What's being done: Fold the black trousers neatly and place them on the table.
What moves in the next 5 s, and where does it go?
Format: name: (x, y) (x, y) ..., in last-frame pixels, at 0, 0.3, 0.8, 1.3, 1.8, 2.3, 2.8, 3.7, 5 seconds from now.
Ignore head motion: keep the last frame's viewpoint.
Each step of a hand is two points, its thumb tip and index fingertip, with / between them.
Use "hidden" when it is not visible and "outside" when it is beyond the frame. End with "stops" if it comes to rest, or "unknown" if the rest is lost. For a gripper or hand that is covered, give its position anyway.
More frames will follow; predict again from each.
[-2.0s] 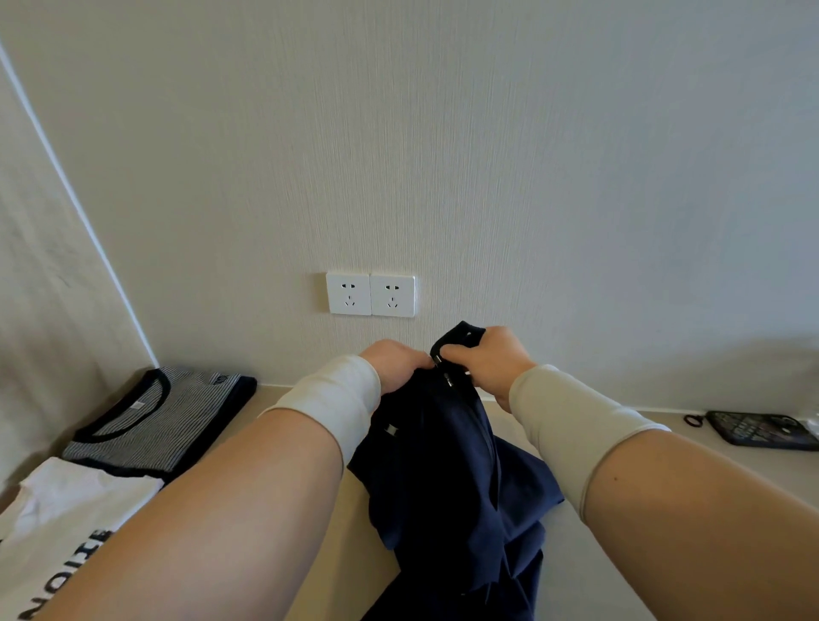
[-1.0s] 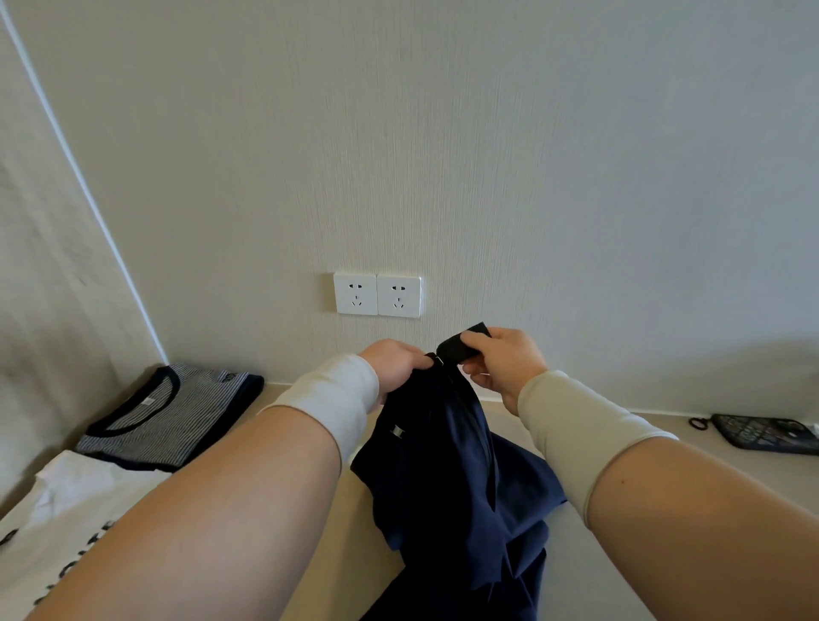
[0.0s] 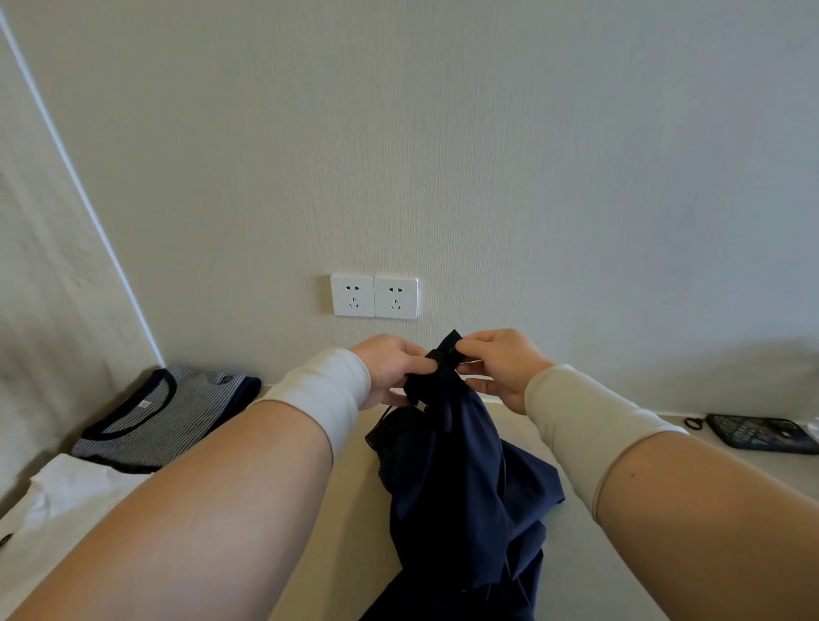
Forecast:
black trousers: (458, 499) (458, 498) (453, 498) (454, 495) (454, 497) (455, 502) (454, 500) (445, 515) outside
left hand: (437, 371)/(441, 375) (439, 363)/(431, 369) (434, 356)/(429, 359) (440, 352)/(443, 356) (441, 355)/(442, 352) (444, 346)/(441, 351) (433, 358)/(438, 351) (411, 374)/(422, 364) (323, 453)/(315, 452)
right hand: (455, 348)/(449, 351) (445, 351)/(443, 356) (447, 351)/(441, 354) (450, 348)/(445, 348) (445, 353)/(448, 353) (451, 355)/(450, 355) (445, 360)/(447, 360) (438, 382)/(424, 382) (520, 455)/(563, 487)

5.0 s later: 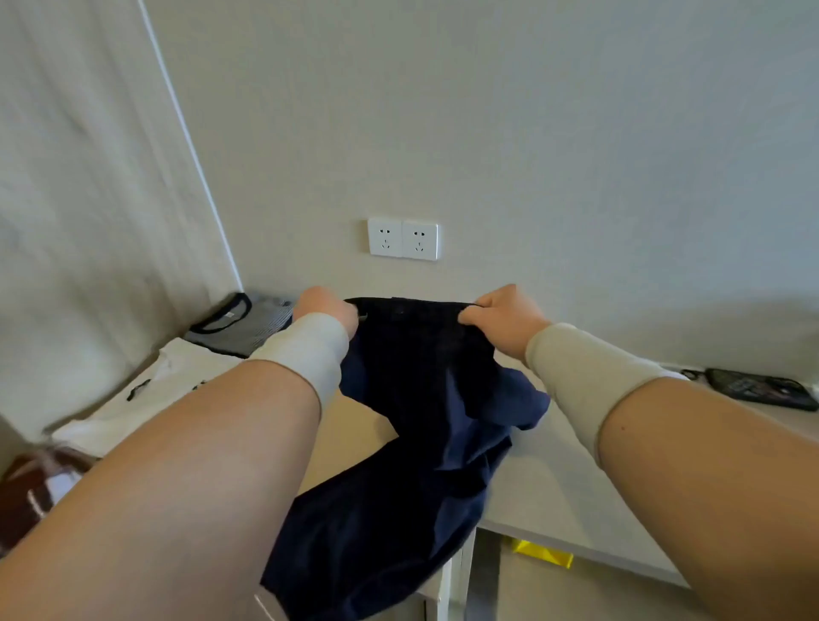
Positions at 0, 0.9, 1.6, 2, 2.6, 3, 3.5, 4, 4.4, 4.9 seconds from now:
black trousers: (422, 455) (244, 513) (177, 501) (215, 481) (347, 350) (385, 432) (391, 426) (364, 428) (332, 437) (325, 449)
left hand: (337, 311)/(335, 316) (185, 343)/(119, 355) (112, 322)/(104, 343) (145, 285)/(166, 306) (302, 223)/(286, 195) (354, 396)/(352, 372) (365, 365)/(363, 347) (312, 389)/(315, 370) (240, 472)/(238, 475) (218, 544)/(209, 551)
right hand: (461, 316)/(481, 331) (354, 416)/(360, 405) (335, 381)/(336, 383) (325, 284)/(316, 284) (419, 207)/(425, 179) (389, 371)/(411, 370) (401, 363)/(416, 345) (367, 391)/(377, 381) (328, 478)/(335, 479) (309, 526)/(323, 534)

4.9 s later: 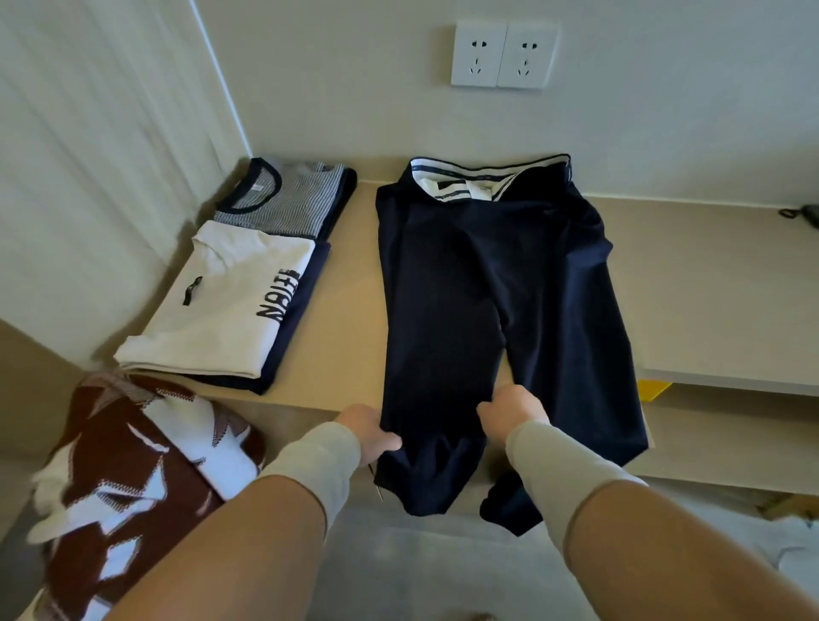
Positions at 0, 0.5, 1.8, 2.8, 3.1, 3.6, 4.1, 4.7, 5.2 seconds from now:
black trousers: (486, 327) (500, 331) (500, 346) (498, 315) (501, 331) (504, 322) (499, 314) (508, 303) (514, 309)
left hand: (397, 439)/(389, 447) (418, 328)/(414, 329) (417, 243)/(420, 254) (340, 94)/(362, 63) (389, 123)/(398, 133) (450, 207)/(511, 147) (497, 146)/(521, 93) (407, 45)/(412, 59) outside
right hand: (489, 406)/(497, 410) (473, 365)/(506, 343) (501, 304)/(485, 306) (487, 257)/(491, 246) (534, 158)/(502, 151) (614, 89)/(598, 92) (586, 112)/(584, 84) (602, 143)/(584, 169) (623, 155)/(623, 160)

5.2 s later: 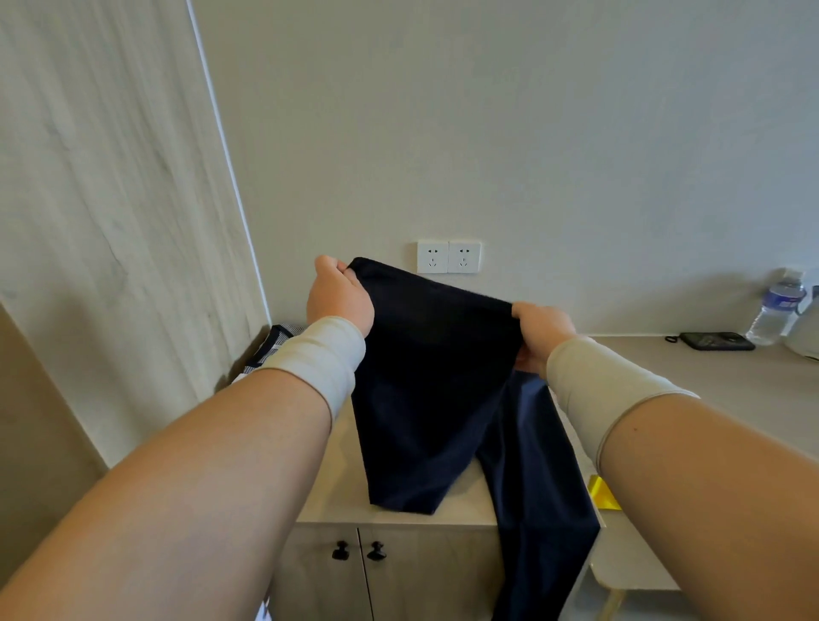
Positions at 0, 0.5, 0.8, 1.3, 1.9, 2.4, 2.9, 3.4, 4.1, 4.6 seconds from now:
black trousers: (463, 407) (449, 433) (465, 439) (485, 433) (487, 427) (481, 407) (463, 401) (470, 395) (468, 401) (469, 402)
left hand: (340, 269)/(344, 272) (415, 407)/(417, 406) (397, 441)/(405, 451) (487, 484)/(477, 498) (499, 472)/(501, 476) (458, 352)/(458, 356) (457, 396)/(455, 398) (469, 435)/(468, 447) (484, 492)/(483, 467) (483, 487)/(484, 465)
right hand: (504, 324)/(504, 327) (441, 481)/(448, 481) (526, 470)/(522, 456) (590, 490)/(593, 501) (566, 466)/(568, 473) (533, 341)/(532, 345) (494, 394)/(507, 402) (515, 442)/(517, 432) (582, 439)/(580, 450) (570, 449)/(556, 410)

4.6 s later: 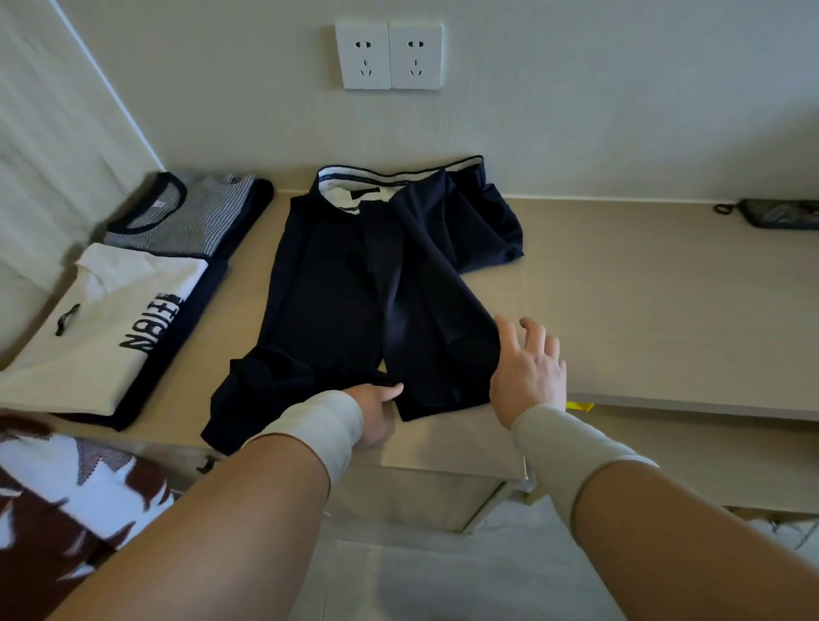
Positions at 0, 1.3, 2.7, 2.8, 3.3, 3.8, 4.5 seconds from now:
black trousers: (377, 301) (387, 298) (269, 539) (159, 609) hidden hidden hidden
left hand: (377, 415)/(392, 381) (435, 355)/(444, 334) unknown
right hand: (509, 373)/(503, 319) (471, 370)/(475, 373) (337, 155)/(332, 201) (224, 53)/(202, 117) unknown

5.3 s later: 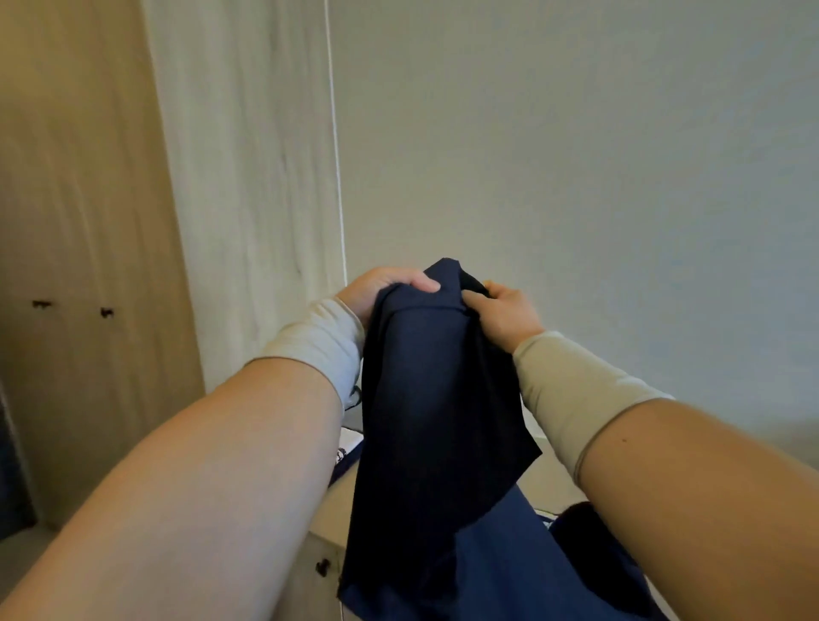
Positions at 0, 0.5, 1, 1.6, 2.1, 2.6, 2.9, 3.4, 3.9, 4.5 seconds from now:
black trousers: (454, 480) (426, 488) (430, 503) (314, 444) (185, 479) (316, 459) (343, 449) (389, 467) (400, 463) (463, 455)
left hand: (437, 289)/(451, 307) (388, 308)/(400, 323) (419, 420)/(423, 405) (254, 293)/(258, 299) (145, 301)/(153, 300) (318, 345)/(319, 349) (380, 299)/(391, 320) (408, 341)/(417, 348) (437, 333)/(438, 337) (492, 343)/(492, 341)
right hand: (463, 297)/(460, 299) (398, 303)/(393, 302) (448, 283)/(444, 280) (338, 327)/(330, 329) (231, 323)/(226, 325) (354, 317)/(348, 314) (381, 319)/(388, 306) (415, 344)/(416, 338) (433, 340)/(436, 335) (503, 332)/(502, 334)

